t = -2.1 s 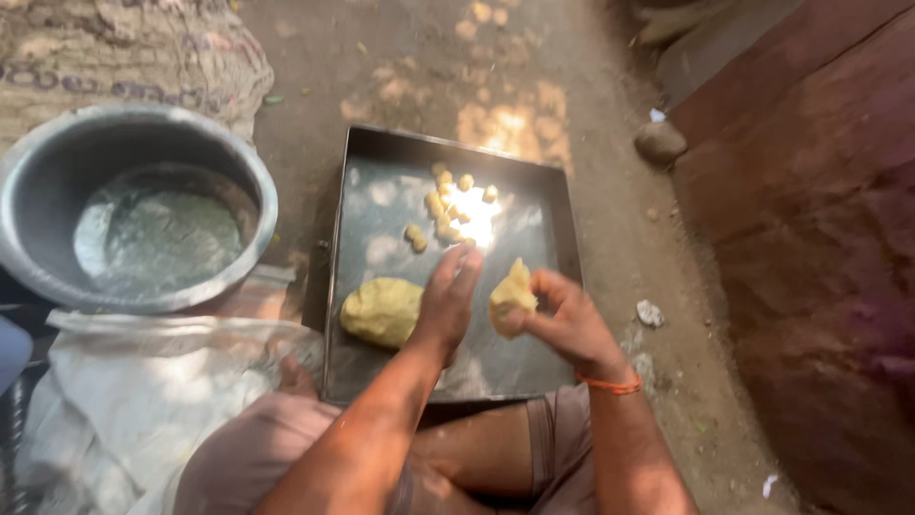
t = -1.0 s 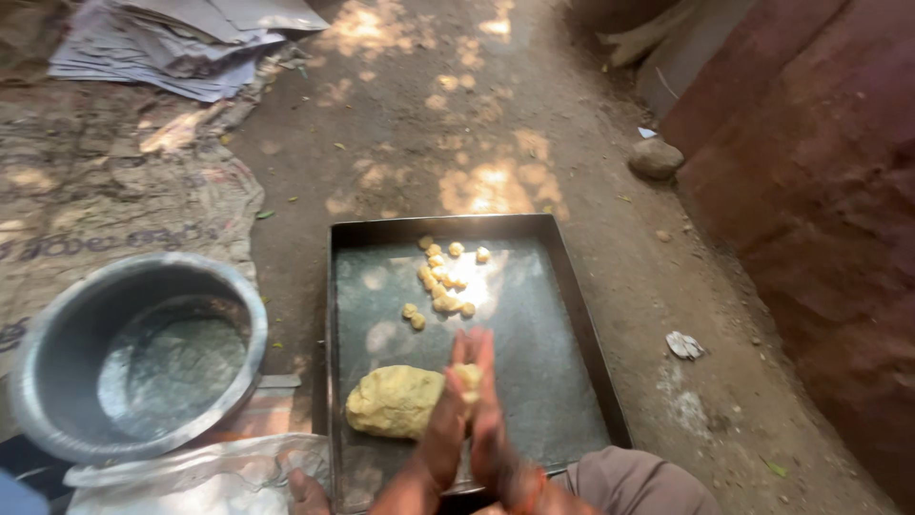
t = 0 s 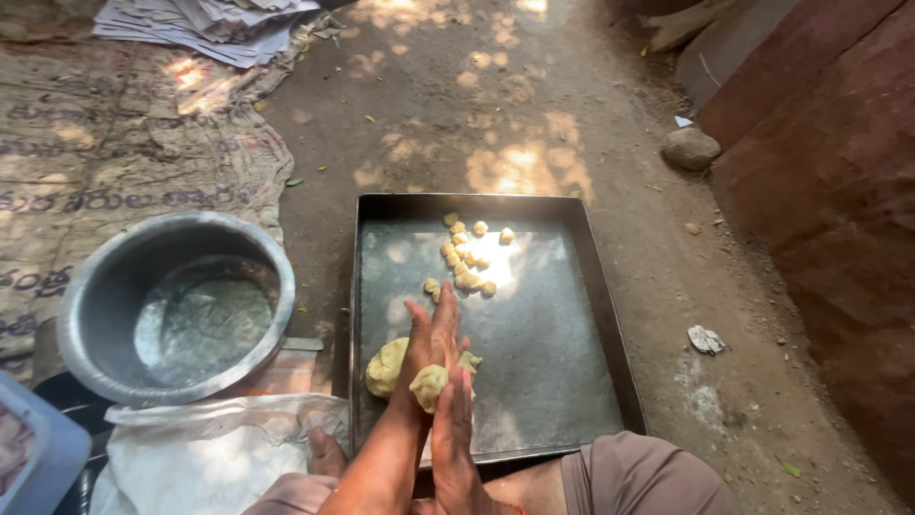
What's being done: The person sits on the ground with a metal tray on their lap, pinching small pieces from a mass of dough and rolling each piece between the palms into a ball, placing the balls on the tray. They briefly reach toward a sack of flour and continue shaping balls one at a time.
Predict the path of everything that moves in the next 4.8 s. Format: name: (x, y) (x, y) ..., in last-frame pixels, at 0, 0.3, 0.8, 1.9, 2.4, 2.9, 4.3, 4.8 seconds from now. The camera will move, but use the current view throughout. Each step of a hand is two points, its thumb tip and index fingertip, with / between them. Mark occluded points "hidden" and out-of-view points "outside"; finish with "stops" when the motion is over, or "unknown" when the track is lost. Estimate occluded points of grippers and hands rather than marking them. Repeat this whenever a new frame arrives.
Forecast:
yellow dough roll: (430, 388) (529, 367) (479, 364) (511, 383) (490, 370) (485, 368) (501, 389) (493, 378)
left hand: (417, 316)/(443, 285) (486, 360)/(534, 325) (447, 340)/(474, 294) (520, 360)/(527, 380) (488, 338)/(510, 344) (476, 328)/(504, 351) (502, 360)/(515, 379) (484, 334)/(508, 349)
right hand: (420, 494)/(462, 372) (586, 334)/(561, 298) (467, 416)/(504, 321) (524, 344)/(526, 363) (564, 328)/(562, 325) (580, 322)/(555, 343) (539, 319)/(513, 317) (503, 339)/(494, 337)

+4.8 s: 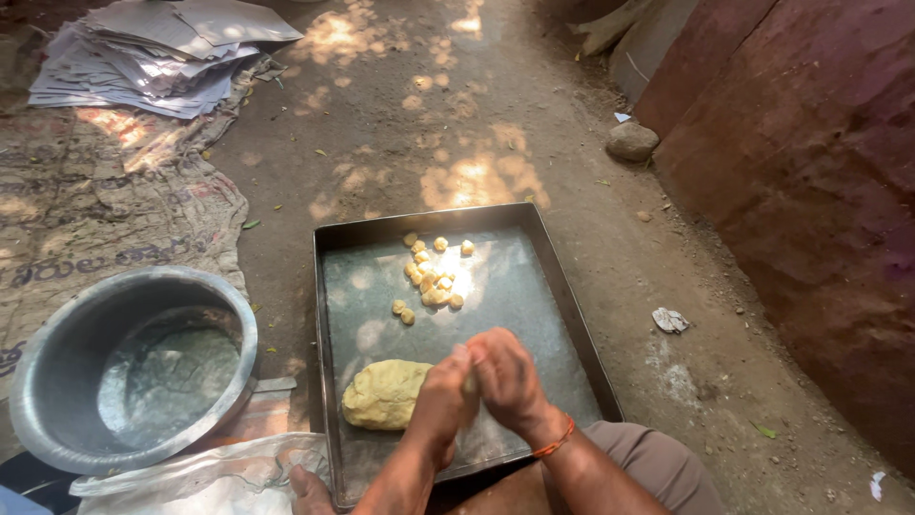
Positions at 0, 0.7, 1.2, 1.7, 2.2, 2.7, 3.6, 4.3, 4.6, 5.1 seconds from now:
yellow dough roll: (469, 389) (475, 400) (466, 403) (478, 403) (464, 407) (486, 406) (481, 413) (458, 397) (476, 406) (466, 387)
left hand: (456, 346)/(482, 358) (472, 369)/(488, 386) (446, 345)/(474, 362) (479, 375)/(489, 390) (442, 343)/(473, 358) (490, 379)/(497, 397) (486, 366)/(496, 390) (439, 343)/(470, 355) (480, 363)/(491, 384) (456, 343)/(474, 358)
right hand: (471, 349)/(464, 348) (509, 327)/(481, 334) (459, 371)/(455, 362) (500, 326)/(483, 336) (456, 378)/(451, 367) (499, 330)/(487, 356) (488, 348)/(486, 374) (453, 378)/(451, 360) (483, 348)/(481, 371) (529, 319)/(492, 302)

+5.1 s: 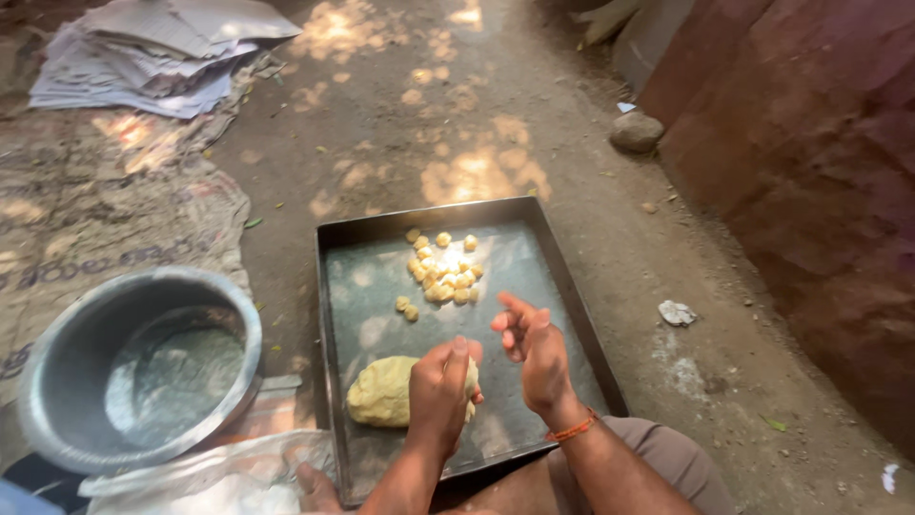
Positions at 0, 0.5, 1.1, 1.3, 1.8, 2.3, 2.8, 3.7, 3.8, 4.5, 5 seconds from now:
yellow dough roll: (470, 383) (470, 403) (475, 389) (459, 388) (480, 393) (478, 382) (463, 388) (453, 379) (450, 378) (482, 402) (451, 374)
left hand: (460, 340)/(478, 354) (467, 343)/(488, 373) (473, 348)/(488, 375) (439, 333)/(464, 334) (485, 356)/(494, 382) (473, 345)/(489, 372) (462, 340)/(483, 368) (430, 329)/(457, 331) (428, 331)/(458, 338) (485, 378)/(495, 394) (428, 334)/(452, 335)
right hand: (533, 314)/(496, 297) (468, 360)/(476, 364) (520, 316)/(495, 302) (468, 381)/(457, 349) (488, 347)/(486, 369) (523, 316)/(495, 299) (465, 362)/(466, 360) (458, 385)/(447, 353) (453, 382)/(447, 353) (498, 327)/(490, 349) (455, 377)/(447, 348)

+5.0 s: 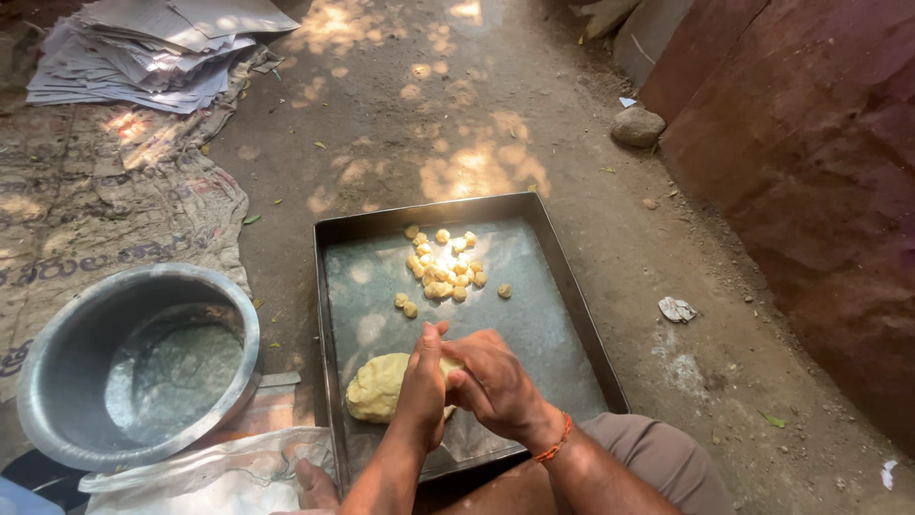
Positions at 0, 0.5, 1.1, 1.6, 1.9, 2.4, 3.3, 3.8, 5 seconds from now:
yellow dough roll: (450, 370) (476, 382) (462, 355) (449, 346) (464, 354) (474, 372) (472, 359) (446, 338) hidden
left hand: (427, 330)/(452, 332) (474, 348)/(488, 377) (449, 335)/(476, 351) (462, 341)/(455, 331) (446, 331)/(472, 353) (480, 353)/(485, 374) (467, 340)/(479, 369) (446, 339)/(454, 347) (396, 303)/(430, 305)
right hand: (454, 374)/(446, 344) (480, 354)/(480, 364) (495, 330)/(494, 326) (524, 323)/(503, 308) (465, 363)/(460, 327) (483, 346)/(485, 359) (474, 363)/(463, 342) (505, 340)/(506, 340) (407, 395)/(413, 361)

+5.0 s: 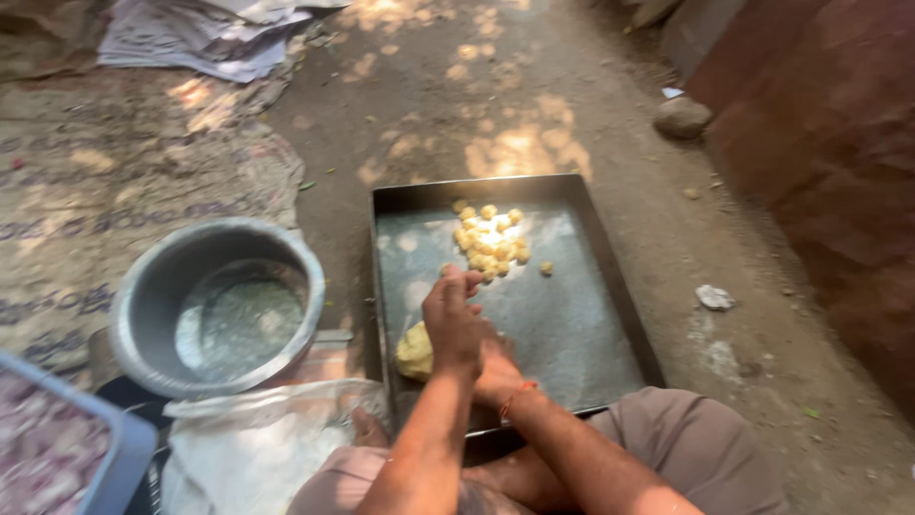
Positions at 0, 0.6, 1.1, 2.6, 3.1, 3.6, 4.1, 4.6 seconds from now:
yellow dough roll: hidden hidden hidden (510, 359) (508, 364) (518, 377) (518, 361) (493, 335)
small ragged dough chunk: hidden hidden hidden hidden (546, 302) (544, 322) stops
left hand: (446, 270)/(476, 276) (494, 290)/(505, 301) (501, 329)/(471, 313) (490, 317)/(507, 332) (507, 338)/(521, 340) (510, 328)/(526, 332) (484, 334)/(517, 304) (459, 325)/(505, 300)
right hand: (445, 363)/(449, 332) (450, 335)/(455, 331) (451, 356)/(457, 349) (496, 336)/(507, 318) (512, 301)/(525, 306) (527, 316)/(499, 288) (522, 291)/(528, 242) (507, 331)/(517, 275)

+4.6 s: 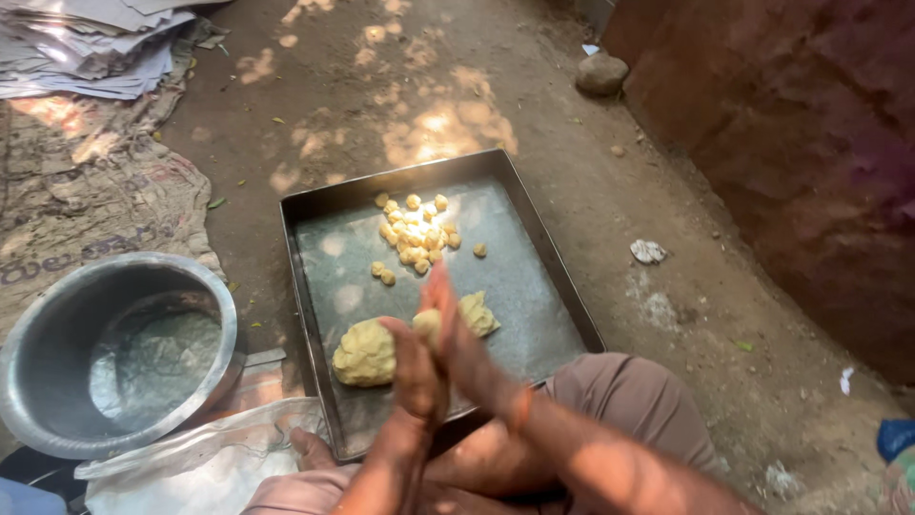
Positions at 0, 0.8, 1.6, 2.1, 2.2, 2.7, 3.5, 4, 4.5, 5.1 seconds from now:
yellow dough roll: (427, 329) (502, 301) (523, 324) (443, 340) (459, 335) (465, 372) (451, 359) (472, 372) (453, 342) (475, 380)
left hand: (389, 326)/(441, 289) (473, 355)/(476, 290) (502, 376)/(501, 306) (389, 306)/(439, 303) (417, 305)/(467, 327) (462, 315)/(481, 344) (422, 312)/(439, 295) (467, 319)/(483, 343) (444, 309)/(456, 317) (466, 318)/(481, 345)
right hand: (434, 325)/(446, 263) (517, 239)/(496, 223) (554, 265)/(527, 239) (445, 353)/(447, 296) (469, 324)/(467, 275) (465, 326)/(460, 324) (456, 350)/(443, 316) (466, 320)/(471, 325) (500, 284)/(476, 274) (468, 318)/(473, 331)

